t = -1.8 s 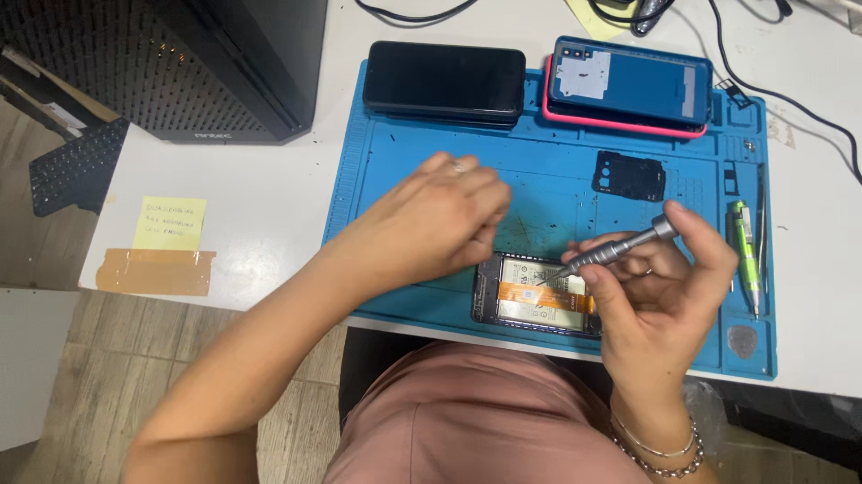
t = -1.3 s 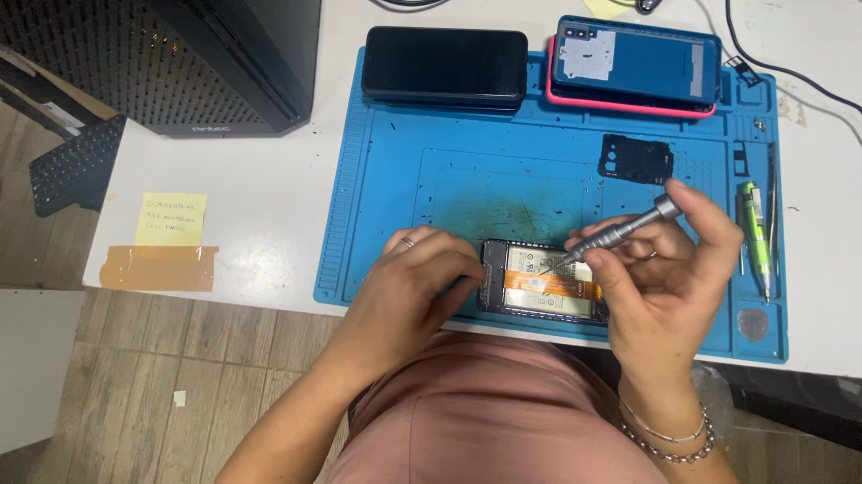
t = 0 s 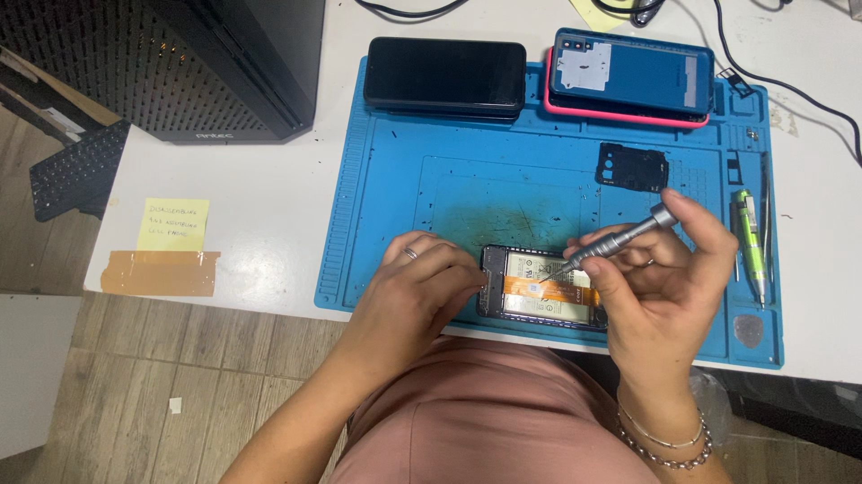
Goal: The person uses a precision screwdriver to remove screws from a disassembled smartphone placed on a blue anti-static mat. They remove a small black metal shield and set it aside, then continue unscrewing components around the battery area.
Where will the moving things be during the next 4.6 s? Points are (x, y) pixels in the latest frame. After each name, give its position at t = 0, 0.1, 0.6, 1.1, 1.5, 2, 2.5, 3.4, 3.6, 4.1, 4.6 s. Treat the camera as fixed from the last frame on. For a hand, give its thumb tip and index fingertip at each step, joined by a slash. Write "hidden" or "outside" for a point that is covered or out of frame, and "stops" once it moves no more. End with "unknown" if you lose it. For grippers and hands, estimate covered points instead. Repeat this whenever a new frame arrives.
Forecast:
silver precision screwdriver: (610, 242) (610, 241) (525, 249) (518, 250) (516, 251) (499, 262) (507, 265) (497, 266) (505, 270) (504, 271) (494, 271)
left hand: (478, 284)/(485, 285) (476, 282)/(483, 283) (496, 321)/(489, 245) (493, 324)/(482, 248) (491, 324)/(482, 247) (490, 324)/(481, 251) (488, 322)/(482, 247) stops
right hand: (590, 258)/(670, 203) (589, 257)/(670, 202) (499, 275)/(553, 209) (498, 276)/(549, 213) (497, 277)/(547, 215) (495, 287)/(517, 231) (492, 291)/(536, 242) (513, 290)/(523, 245) (529, 293)/(537, 249) (528, 293)/(533, 249) (503, 290)/(505, 251)

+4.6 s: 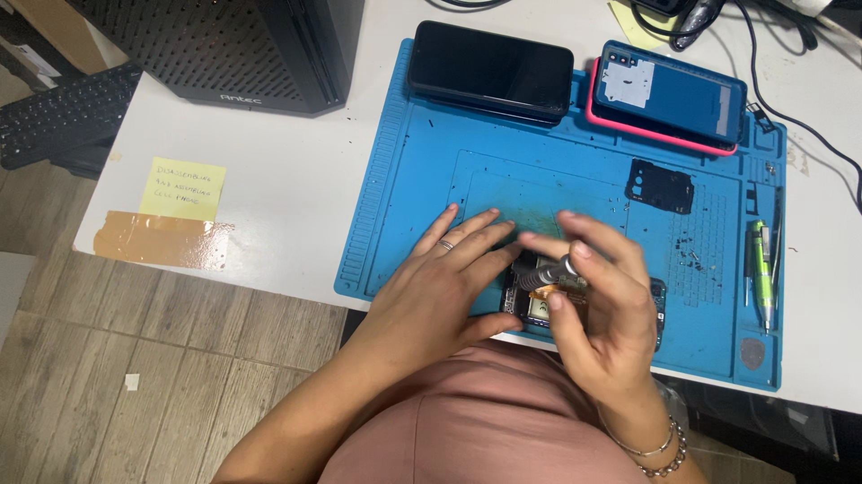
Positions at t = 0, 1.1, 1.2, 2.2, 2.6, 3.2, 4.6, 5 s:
silver precision screwdriver: (552, 273) (552, 265) (558, 263) (628, 273) (667, 293) (704, 293) (714, 296) (701, 292)
left hand: (520, 324)/(521, 244) (525, 326)/(520, 248) (525, 327)/(520, 247) (499, 219)/(499, 203) (539, 279)/(544, 239) (558, 320)/(553, 260) (567, 226)/(573, 224) (518, 271)/(522, 272)
right hand: (555, 293)/(572, 254) (536, 290)/(579, 235) (542, 289)/(594, 233) (597, 291)/(695, 254) (637, 305)/(746, 278) (679, 303)/(785, 275) (685, 306)/(791, 272) (673, 299)/(783, 269)

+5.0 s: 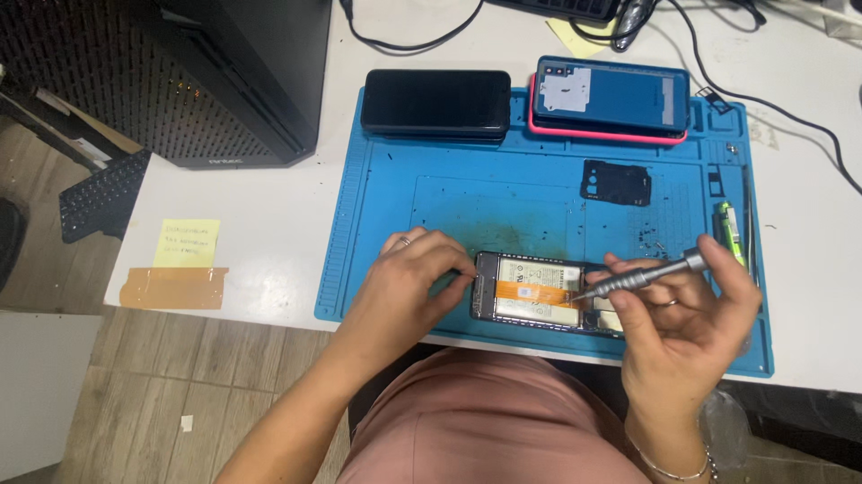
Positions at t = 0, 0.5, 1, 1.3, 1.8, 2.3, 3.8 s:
silver precision screwdriver: (636, 278) (636, 277) (636, 277) (632, 276) (551, 264) (508, 250) (492, 265)
left hand: (467, 278)/(469, 278) (471, 285)/(471, 289) (470, 287)/(477, 287) (467, 290)/(471, 284) (481, 316)/(474, 259) (480, 321)/(473, 253) (479, 325)/(472, 255)
right hand: (614, 288)/(704, 246) (615, 287)/(703, 246) (614, 290)/(702, 249) (611, 288)/(697, 247) (528, 281)/(591, 229) (491, 273)/(537, 210) (475, 289)/(507, 243)

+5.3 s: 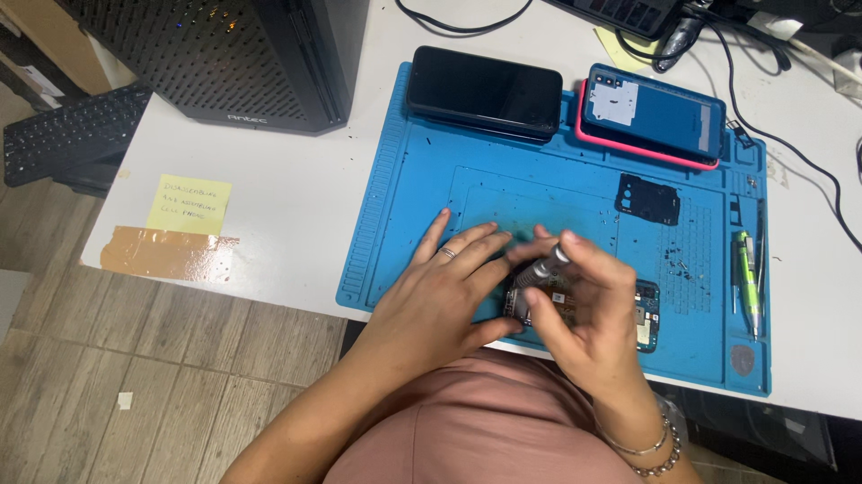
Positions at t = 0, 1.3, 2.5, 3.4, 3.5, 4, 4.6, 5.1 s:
silver precision screwdriver: (543, 268) (563, 266) (716, 286) (721, 288) (724, 288) (734, 287) (726, 285) (726, 285)
left hand: (516, 329)/(520, 255) (522, 332)/(518, 259) (535, 220)/(562, 229) (591, 219)/(606, 215) (582, 225)/(589, 226) (514, 295)/(518, 300) (511, 310)/(519, 313) (516, 313)/(519, 315)
right hand: (529, 296)/(563, 248) (536, 288)/(596, 236) (688, 295)/(791, 263) (697, 294)/(794, 262) (698, 294)/(800, 265) (714, 286)/(817, 270) (705, 283)/(809, 268) (705, 285)/(810, 269)

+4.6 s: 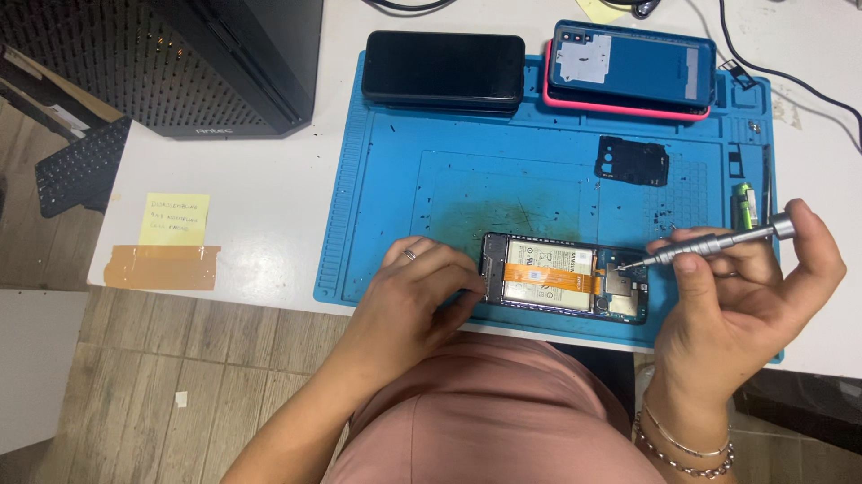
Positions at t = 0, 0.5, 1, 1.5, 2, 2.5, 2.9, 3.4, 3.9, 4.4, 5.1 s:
silver precision screwdriver: (706, 245) (706, 245) (705, 245) (705, 247) (701, 246) (535, 259) (523, 261) (497, 289) (494, 291) (511, 276) (521, 278)
left hand: (475, 293)/(481, 294) (479, 295)/(481, 297) (478, 293)/(476, 298) (475, 298)/(485, 299) (476, 299)/(475, 306) (480, 301)/(489, 273) stops
right hand: (684, 245)/(796, 217) (683, 247)/(797, 218) (683, 247)/(795, 216) (680, 247)/(795, 217) (678, 248)/(791, 216) (515, 286)/(569, 220) (504, 288)/(556, 224) (499, 310)/(502, 271) (488, 310)/(501, 277) (481, 300)/(527, 259) (489, 302)/(541, 265)

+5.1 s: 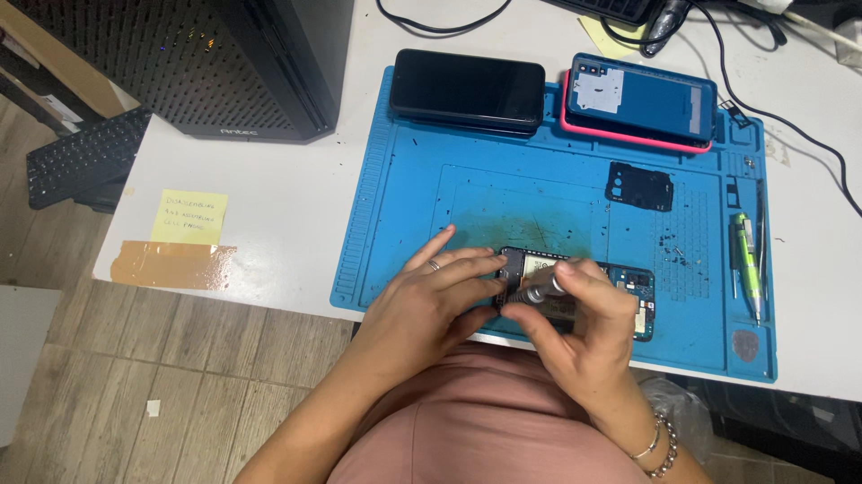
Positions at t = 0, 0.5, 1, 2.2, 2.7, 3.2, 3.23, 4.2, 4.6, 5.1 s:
silver precision screwdriver: (544, 289) (528, 295) (529, 297) (541, 289) (543, 287) (549, 290) (548, 291) (537, 298) stops
left hand: (495, 312)/(504, 286) (494, 311)/(508, 269) (496, 310)/(506, 274) (493, 311)/(503, 281) (490, 304)/(505, 281) (491, 307)/(504, 280) (492, 307)/(505, 280) (488, 310)/(505, 281) (404, 248)/(423, 232) (419, 228)/(438, 215)
right hand: (509, 312)/(567, 277) (523, 314)/(541, 276) (522, 315)/(552, 282) (516, 316)/(578, 270) (521, 311)/(577, 264) (525, 320)/(599, 275) (525, 318)/(594, 276) (505, 316)/(571, 286) (505, 321)/(559, 285) (522, 325)/(566, 287)

